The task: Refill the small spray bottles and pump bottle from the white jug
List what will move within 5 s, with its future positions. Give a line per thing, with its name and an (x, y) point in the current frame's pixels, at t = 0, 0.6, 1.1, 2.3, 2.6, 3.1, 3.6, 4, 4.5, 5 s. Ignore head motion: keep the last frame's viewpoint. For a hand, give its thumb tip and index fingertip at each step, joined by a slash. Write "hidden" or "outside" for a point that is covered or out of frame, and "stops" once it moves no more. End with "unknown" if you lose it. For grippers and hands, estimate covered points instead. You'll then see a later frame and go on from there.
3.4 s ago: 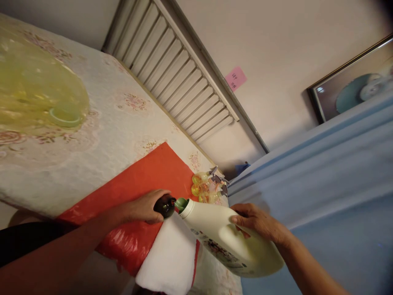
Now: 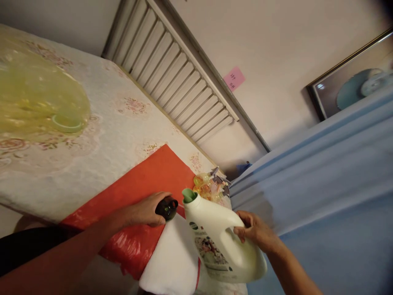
white detergent jug: (223, 240) (196, 175) (167, 168) (159, 168) stops
dark pump bottle: (166, 208) (167, 210) (165, 220) (159, 216) (160, 216) (163, 217) (159, 214) stops
black pump head with white tube: hidden (193, 209) (193, 209) (193, 209) (193, 209) (193, 209) (193, 209) (193, 209) (190, 210) (199, 217)
left hand: (161, 220)/(174, 197) (168, 218)/(173, 204) (166, 229)/(174, 212) (159, 226)/(158, 200) (162, 226)/(158, 200) (165, 226)/(161, 200) (161, 224)/(155, 198) (161, 223)/(154, 198) (159, 225)/(154, 200) (159, 226)/(155, 200)
right hand: (232, 230)/(236, 230) (212, 183)/(213, 177) (184, 182)/(186, 177) (194, 249)/(190, 249) (195, 250)/(191, 252) (194, 251)/(191, 253) (194, 251)/(189, 251) (204, 230)/(199, 227) (194, 215)/(192, 211) (204, 222)/(201, 216)

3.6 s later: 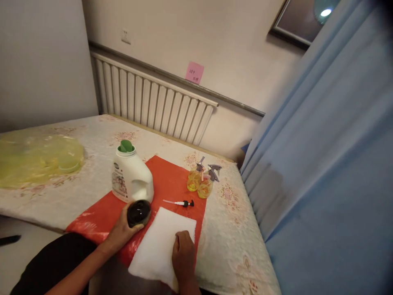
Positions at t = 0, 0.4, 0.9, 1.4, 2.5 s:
black pump head with white tube: (185, 203) (185, 203) (182, 205) (178, 208) (140, 202)
right hand: (181, 240)/(174, 241) (190, 219)/(185, 218) (183, 209)/(180, 206) (175, 210)/(175, 206) (135, 205)/(136, 200)

